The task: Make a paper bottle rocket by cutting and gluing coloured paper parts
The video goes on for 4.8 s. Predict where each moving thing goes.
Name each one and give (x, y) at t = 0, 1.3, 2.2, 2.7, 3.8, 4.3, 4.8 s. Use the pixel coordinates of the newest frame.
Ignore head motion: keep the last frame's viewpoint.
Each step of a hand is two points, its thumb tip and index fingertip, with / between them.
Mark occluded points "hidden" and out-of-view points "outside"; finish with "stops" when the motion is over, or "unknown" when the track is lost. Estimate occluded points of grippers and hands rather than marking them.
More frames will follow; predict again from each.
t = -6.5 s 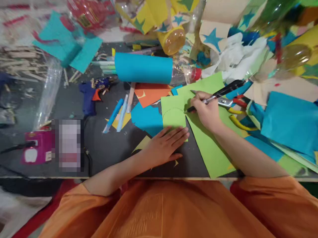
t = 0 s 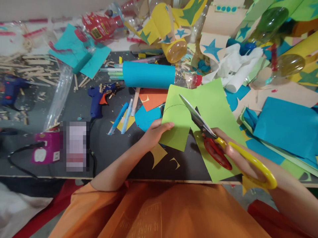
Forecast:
light green paper piece: (177, 117) (182, 113) (173, 113) (169, 113) (169, 116) (168, 114) (168, 117)
scissors with red and yellow handles: hidden (226, 138) (220, 140) (217, 140) hidden (217, 143) (218, 144)
left hand: (174, 124)/(172, 128) (173, 120)/(177, 118) (175, 118)/(179, 126) (169, 117)/(174, 122) (168, 118)/(169, 114) (166, 115)/(166, 110) (165, 117)/(164, 113)

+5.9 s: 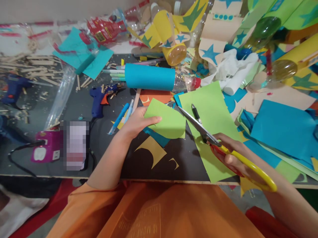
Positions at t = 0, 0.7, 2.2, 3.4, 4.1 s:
light green paper piece: (165, 118) (169, 121) (170, 112) (178, 118) (178, 121)
scissors with red and yellow handles: (219, 145) (223, 117) stops
left hand: (163, 119)/(162, 114) (170, 119)/(160, 116) (167, 109)/(157, 99) (177, 123)/(179, 120) (179, 126)/(179, 124)
right hand: (222, 156)/(208, 147) (229, 121)/(228, 114) (180, 123)/(187, 114) (181, 123)/(182, 119) (179, 125)/(178, 124)

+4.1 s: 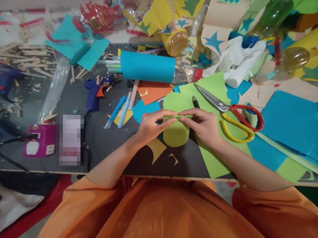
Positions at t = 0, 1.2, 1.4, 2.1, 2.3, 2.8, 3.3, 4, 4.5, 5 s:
light green paper piece: (177, 114) (174, 112) (179, 101) (182, 122) (182, 102) (177, 101) (175, 103) (169, 95) (177, 99) (176, 97)
scissors with red and yellow handles: (226, 109) (226, 109) (226, 109) (226, 109) (226, 109) (226, 109) (227, 110) (248, 122) (228, 124) (228, 123)
left hand: (178, 119)/(178, 117) (171, 115)/(172, 117) (170, 112)/(168, 99) (171, 110)/(169, 101) (170, 111)/(163, 102) (171, 116)/(177, 108) (169, 116)/(176, 106) (162, 112)/(169, 97) (168, 118)/(176, 102) (167, 118)/(175, 101)
right hand: (179, 119)/(177, 117) (185, 115)/(183, 114) (186, 113)/(192, 98) (185, 110)/(189, 109) (188, 106)/(194, 112) (215, 89)/(212, 101) (239, 126)/(230, 107) (237, 131)/(235, 116) (219, 135)/(219, 120) (222, 138)/(218, 119)

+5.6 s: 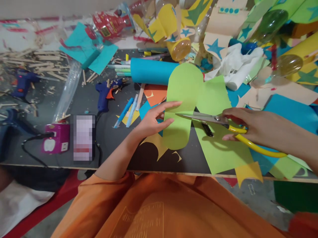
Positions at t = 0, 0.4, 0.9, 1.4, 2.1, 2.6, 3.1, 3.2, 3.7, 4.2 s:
light green paper piece: (182, 99) (183, 98) (184, 97) (187, 97) (188, 96) (187, 97) (184, 94) (184, 94) (198, 117) (193, 109)
light green rounded paper half: hidden hidden hidden hidden hidden hidden (178, 132) (179, 131) (193, 129) (193, 129)
scissors with red and yellow handles: (227, 123) (229, 123) (227, 123) (224, 124) (219, 124) (216, 125) (223, 129) (230, 126) (225, 119) (226, 117)
left hand: (173, 119)/(180, 104) (173, 120)/(180, 103) (174, 120)/(181, 103) (178, 121)/(183, 104) (179, 123)/(184, 106) (180, 123)/(185, 106) (174, 117)/(181, 102) (173, 118)/(182, 104) (176, 131)/(193, 127) (174, 123)/(187, 118)
right hand: (222, 136)/(219, 120) (226, 137)/(220, 121) (222, 136)/(217, 120) (221, 136)/(215, 121) (215, 137)/(211, 122) (214, 137)/(209, 123) (220, 136)/(219, 127) (227, 131)/(228, 124) (228, 121)/(228, 118) (233, 108)/(249, 95)

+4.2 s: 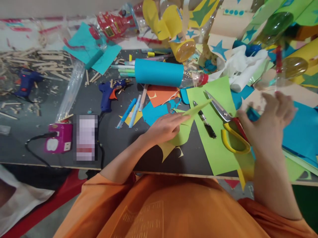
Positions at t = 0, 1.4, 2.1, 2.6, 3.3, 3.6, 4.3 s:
light green paper piece: (196, 110) hidden hidden (183, 103) (181, 106) (182, 108) (192, 114)
blue paper sheet: (301, 129) (190, 114) (176, 111) (174, 136) (169, 131) (166, 127) (164, 129)
left hand: (177, 124)/(190, 119) (180, 111)/(179, 114) (157, 100)/(163, 97) (174, 116)/(177, 107) (182, 152)/(187, 135) (172, 147)/(181, 136) (176, 137)/(182, 126)
right hand: (237, 110)/(252, 97) (176, 130)/(168, 120) (203, 107)/(201, 92) (189, 118)/(186, 119) (182, 106)/(184, 96) (188, 98)/(189, 100) (207, 108)/(201, 109)

